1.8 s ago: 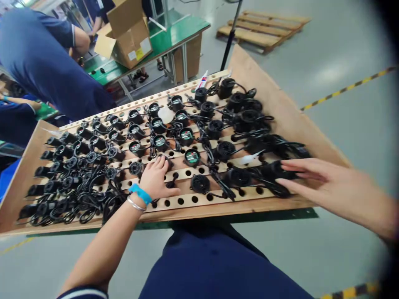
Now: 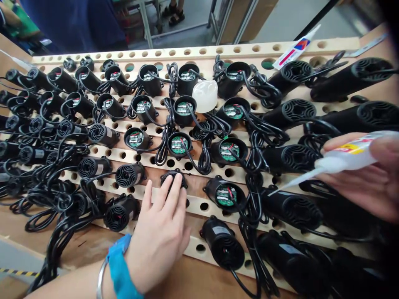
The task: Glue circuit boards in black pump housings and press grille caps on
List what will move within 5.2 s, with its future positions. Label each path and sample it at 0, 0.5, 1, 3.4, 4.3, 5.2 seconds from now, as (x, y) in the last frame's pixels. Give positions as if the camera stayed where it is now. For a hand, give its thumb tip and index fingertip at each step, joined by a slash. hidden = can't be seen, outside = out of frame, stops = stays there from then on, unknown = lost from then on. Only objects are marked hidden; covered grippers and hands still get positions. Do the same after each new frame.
white glue bottle with long nozzle: hidden hidden (302, 263) hidden (293, 173) hidden
left hand: (189, 219)/(188, 191) (254, 247)/(252, 217) (254, 248)/(243, 233) (276, 293)/(239, 224) (261, 282)/(237, 225) (272, 294)/(237, 224)

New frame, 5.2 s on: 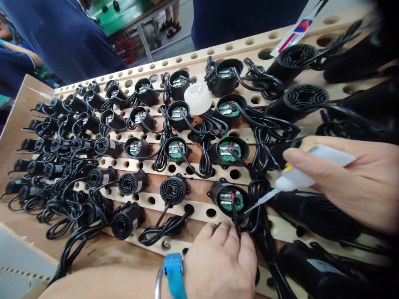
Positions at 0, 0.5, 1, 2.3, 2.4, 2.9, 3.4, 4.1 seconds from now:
left hand: outside/(247, 232) (276, 295)/(241, 242) (244, 227)/(236, 249) (256, 230)/(239, 232) (250, 225)/(238, 235) (247, 222)/(244, 236) (244, 222)/(245, 241) (240, 218)/(238, 235)

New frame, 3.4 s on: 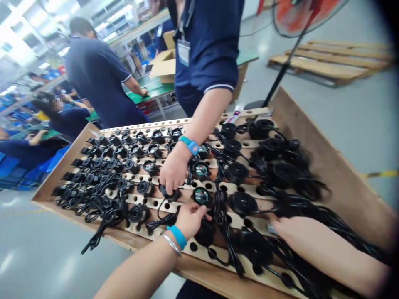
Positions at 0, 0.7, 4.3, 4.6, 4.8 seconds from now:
left hand: (206, 204)/(207, 216) (207, 205)/(205, 214) (209, 214)/(214, 223) (205, 211)/(211, 220) (205, 211)/(211, 220)
right hand: (282, 221)/(266, 228) (271, 224)/(274, 234) unknown

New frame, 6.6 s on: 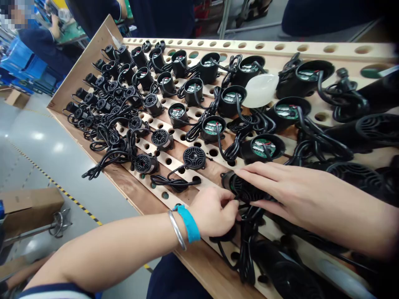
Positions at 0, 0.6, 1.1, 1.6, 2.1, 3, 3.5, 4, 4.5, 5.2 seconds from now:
round black grille cap: (247, 188) (243, 189) (242, 186) (241, 186) (245, 188) (238, 181) (236, 181) (239, 180) (238, 180) (240, 176)
left hand: (237, 204)/(242, 217) (236, 204)/(241, 217) (238, 205)/(238, 221) (238, 187)/(239, 186) (236, 185)/(237, 183) (240, 176)/(239, 177) (240, 175)/(239, 172) (243, 175)/(240, 170) stops
right hand: (252, 190)/(236, 173) (249, 186)/(236, 178) (248, 187)/(242, 185) (245, 183)/(243, 184) (246, 195)/(240, 178) (243, 198)/(242, 178) (243, 204)/(242, 180) (243, 204)/(240, 181) (243, 208)/(239, 182) outside/(339, 284)

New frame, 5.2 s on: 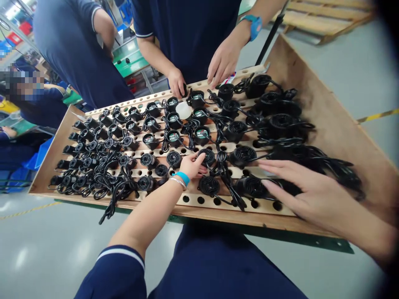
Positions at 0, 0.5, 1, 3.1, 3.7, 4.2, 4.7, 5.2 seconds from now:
white glue bottle with long nozzle: (261, 173) hidden hidden hidden (263, 141) (250, 117) (246, 120) (226, 135)
left hand: (206, 154)/(204, 155) (208, 156)/(205, 156) (208, 156)/(206, 156) (212, 152)/(205, 162) (216, 154)/(208, 161) stops
right hand: (264, 179)/(252, 168) (209, 160)/(217, 164) (210, 167)/(208, 156) unknown

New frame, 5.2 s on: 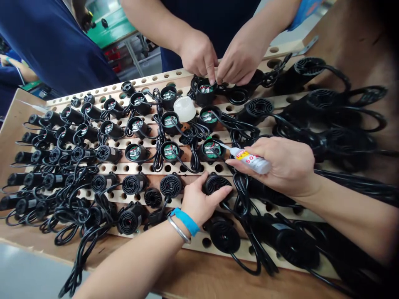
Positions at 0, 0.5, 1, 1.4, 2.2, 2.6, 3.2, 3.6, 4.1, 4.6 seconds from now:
white glue bottle with long nozzle: (251, 160) (246, 163) (244, 164) (240, 165) (276, 125) (262, 124) (258, 128) (258, 128) (306, 113) (297, 103)
left hand: (230, 187)/(215, 174) (231, 187)/(218, 175) (231, 187)/(221, 177) (231, 188)/(220, 177) (231, 187)/(215, 175) (230, 186)/(218, 179) (232, 187)/(219, 180) (231, 187)/(218, 179) (232, 192)/(203, 172) (242, 181)/(222, 166)
right hand: (230, 163)/(241, 157) (226, 165)/(241, 162) (226, 164)/(243, 167) (222, 165)/(240, 169) (257, 113)/(265, 133) (242, 117)/(261, 135) (235, 124)/(257, 137) (236, 125)/(257, 137) (287, 95)/(288, 126) (279, 90)/(288, 115)

